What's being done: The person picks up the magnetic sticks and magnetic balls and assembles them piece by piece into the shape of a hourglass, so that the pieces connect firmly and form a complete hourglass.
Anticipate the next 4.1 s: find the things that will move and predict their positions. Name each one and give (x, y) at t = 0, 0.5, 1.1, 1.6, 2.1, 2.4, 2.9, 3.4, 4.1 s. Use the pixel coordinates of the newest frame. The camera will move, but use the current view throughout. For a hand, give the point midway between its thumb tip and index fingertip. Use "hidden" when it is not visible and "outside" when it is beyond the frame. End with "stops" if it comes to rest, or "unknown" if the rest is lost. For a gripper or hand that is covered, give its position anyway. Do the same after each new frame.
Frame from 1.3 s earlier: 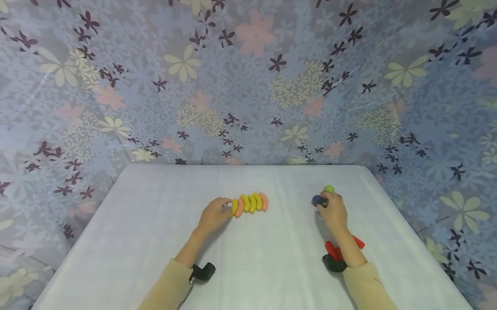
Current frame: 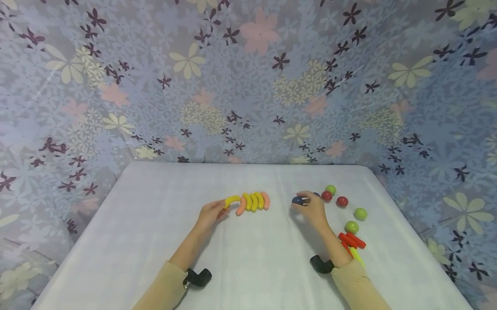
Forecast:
yellow curved magnetic stick: (231, 200) (239, 203) (244, 208) (237, 227) (234, 231) stops
blue magnetic ball: (298, 201) (264, 200) (258, 202) (247, 210) (235, 211) stops
pink curved magnetic stick: (266, 201) (266, 201) (266, 201) (266, 201) (266, 201) (266, 201) (266, 199) (269, 199) (249, 204)
left hand: (233, 202) (241, 206) (247, 209) (249, 210) (242, 213) (238, 216) (239, 216) (239, 216) (239, 212)
right hand: (300, 199) (267, 199) (262, 201) (251, 209) (255, 204) (270, 193) (273, 197) (274, 197) (257, 201)

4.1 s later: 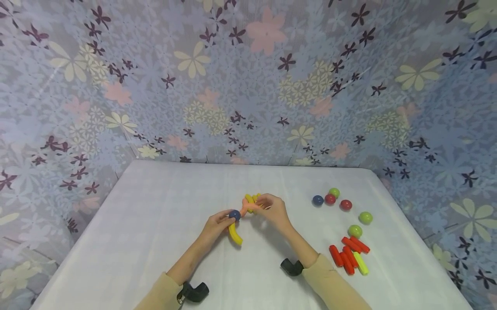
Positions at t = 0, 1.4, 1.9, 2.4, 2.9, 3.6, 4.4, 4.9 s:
yellow curved magnetic stick: (235, 235) (234, 246) (234, 246) (236, 246) (237, 245) (239, 244) (240, 248) (246, 253)
blue magnetic ball: (235, 215) (234, 226) (234, 225) (231, 226) (230, 225) (230, 224) (231, 227) (230, 247)
pink curved magnetic stick: (252, 207) (250, 227) (251, 226) (247, 222) (247, 222) (246, 221) (244, 223) (238, 226)
blue magnetic ball: (318, 201) (318, 201) (318, 201) (318, 201) (313, 201) (308, 201) (264, 223) (251, 225)
left hand: (241, 214) (244, 225) (244, 224) (243, 225) (244, 225) (243, 225) (245, 224) (249, 224)
right hand: (260, 203) (267, 207) (269, 201) (274, 201) (306, 191) (309, 198) (267, 222) (255, 223)

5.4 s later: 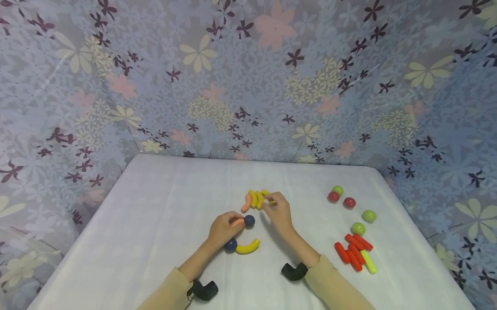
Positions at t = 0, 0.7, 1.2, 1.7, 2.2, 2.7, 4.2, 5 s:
blue magnetic ball: (231, 245) (230, 248) (230, 251) (229, 256) (231, 257) stops
pink curved magnetic stick: (237, 223) (236, 224) (234, 225) (230, 237) (226, 248) hidden (225, 250) (225, 251)
yellow curved magnetic stick: (269, 197) (274, 203) (260, 221) (253, 223) (249, 221) (247, 219) (245, 222) (241, 219)
blue magnetic ball: (249, 221) (247, 222) (244, 222) (238, 225) (233, 224) hidden (231, 223) (228, 222)
red magnetic ball: (333, 197) (333, 197) (333, 197) (333, 197) (333, 197) (332, 197) (262, 224) (256, 225)
right hand: (268, 201) (280, 204) (268, 221) (263, 223) (314, 192) (332, 192) (266, 222) (263, 231)

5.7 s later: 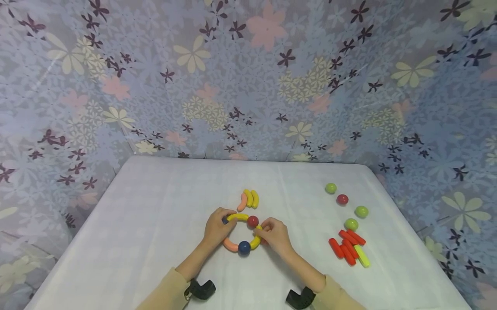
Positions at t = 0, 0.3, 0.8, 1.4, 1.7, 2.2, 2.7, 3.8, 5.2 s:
yellow curved magnetic stick: (257, 239) (257, 239) (265, 230) stops
blue magnetic ball: (244, 248) (245, 249) (264, 245) (269, 246) stops
pink curved magnetic stick: (230, 245) (230, 246) (247, 249) (252, 252) stops
blue magnetic ball: (225, 220) (225, 220) (234, 236) stops
red straight magnetic stick: (356, 238) (356, 238) (356, 238) (356, 238) (356, 238) (356, 238) (355, 236) (325, 217) (259, 208)
right hand: (263, 228) (262, 228) (268, 220) (275, 215) (302, 213) (368, 228) (363, 233) (330, 212) (266, 210)

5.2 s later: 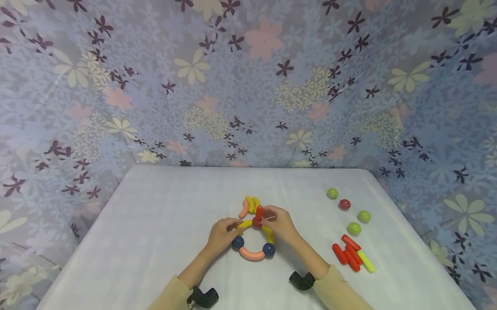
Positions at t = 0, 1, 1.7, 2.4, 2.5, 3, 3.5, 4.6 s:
red straight magnetic stick: (259, 214) (258, 213) (258, 213) (258, 213) (258, 213) (258, 213) (258, 213) (249, 216)
lime straight magnetic stick: (367, 262) (367, 262) (366, 264) (359, 245) (347, 241) (282, 238) (269, 242) (273, 237)
right hand: (266, 215) (357, 228) (368, 250) (363, 231) (352, 228) (289, 229) (273, 237) (276, 242)

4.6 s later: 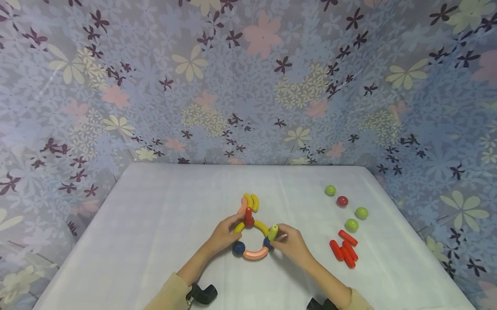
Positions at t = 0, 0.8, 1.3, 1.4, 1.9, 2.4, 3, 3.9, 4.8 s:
yellow curved magnetic stick: (262, 226) (254, 219) stops
blue magnetic ball: (268, 243) (267, 224) stops
pink curved magnetic stick: (256, 255) (270, 240) stops
yellow curved magnetic stick: (239, 228) (242, 242) stops
blue magnetic ball: (238, 248) (257, 248) stops
lime straight magnetic stick: (273, 232) (269, 213) stops
red straight magnetic stick: (348, 238) (348, 238) (348, 238) (348, 238) (348, 238) (346, 237) (315, 223) (260, 240) (259, 239)
right hand: (275, 237) (274, 215) (309, 215) (321, 216) (352, 227) (349, 231) (318, 217) (264, 237) (317, 212)

